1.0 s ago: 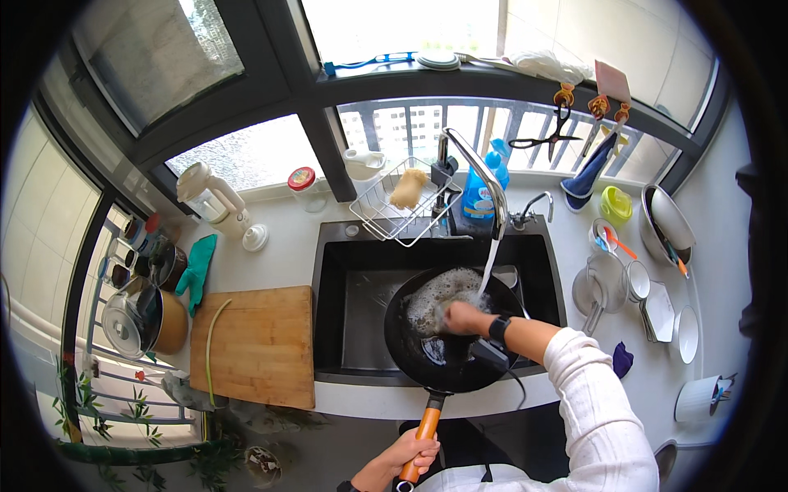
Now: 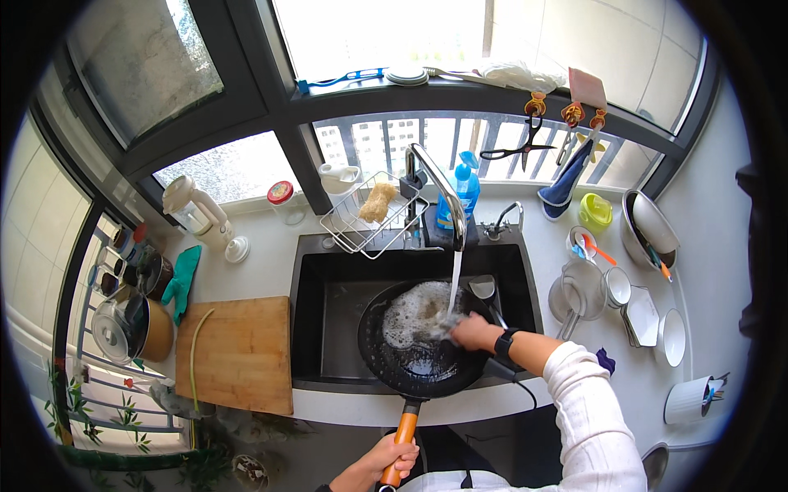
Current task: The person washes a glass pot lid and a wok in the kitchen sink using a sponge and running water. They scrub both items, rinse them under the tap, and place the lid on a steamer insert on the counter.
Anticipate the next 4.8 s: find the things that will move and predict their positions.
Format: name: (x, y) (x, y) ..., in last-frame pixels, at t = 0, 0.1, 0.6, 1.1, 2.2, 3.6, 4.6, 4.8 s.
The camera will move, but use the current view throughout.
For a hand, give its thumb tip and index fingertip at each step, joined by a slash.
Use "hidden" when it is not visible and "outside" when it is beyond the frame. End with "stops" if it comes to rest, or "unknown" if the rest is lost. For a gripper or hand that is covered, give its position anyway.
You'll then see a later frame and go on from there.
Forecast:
black wok with orange handle: (426, 338) (426, 338) (428, 338) (421, 338) (394, 324) (424, 351) stops
gray dishcloth: (443, 327) (453, 321) (463, 330) (440, 335) (455, 341) (410, 337) (421, 316) (430, 315)
left hand: (418, 447)/(412, 444) (418, 447)/(412, 445) (421, 446)/(415, 444) (417, 428)/(411, 429) (384, 432)/(374, 426) (401, 461)/(396, 458) (405, 466)/(403, 458) (404, 465)/(403, 457)
right hand: (461, 340)/(456, 337) (467, 336)/(464, 335) (484, 336)/(483, 335) (455, 338)/(450, 337) (464, 334)/(458, 330) (428, 362)/(419, 341) (441, 347)/(424, 330) (429, 338)/(429, 326)

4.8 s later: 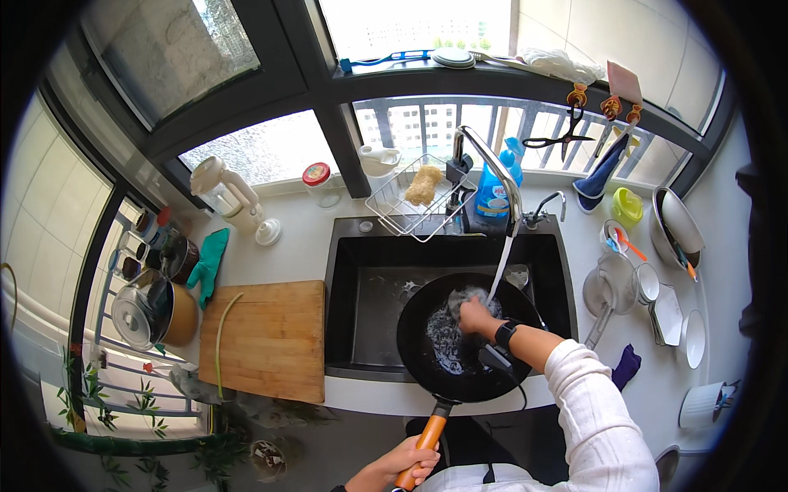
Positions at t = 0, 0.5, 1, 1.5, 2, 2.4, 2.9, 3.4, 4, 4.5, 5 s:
gray dishcloth: (465, 303) (415, 344) (420, 301) (454, 330) (416, 365) (505, 364) (432, 336) (480, 382) (479, 293) (480, 324) (498, 325)
left hand: (439, 456)/(437, 448) (437, 459)/(434, 449) (435, 460)/(433, 451) (436, 461)/(433, 451) (435, 462)/(430, 453) (435, 461)/(431, 451) (437, 460)/(432, 451) (440, 458)/(435, 451) (443, 456)/(437, 449) (449, 455)/(443, 448) (447, 428)/(445, 428)
right hand: (464, 327)/(463, 314) (426, 377)/(404, 357) (410, 324)/(414, 314) (468, 357)/(462, 345) (419, 364)/(413, 354) (497, 377)/(503, 375) (433, 358)/(430, 343) (486, 386)/(484, 398) (508, 322)/(495, 310) (494, 336)/(487, 327) (504, 321)/(506, 321)

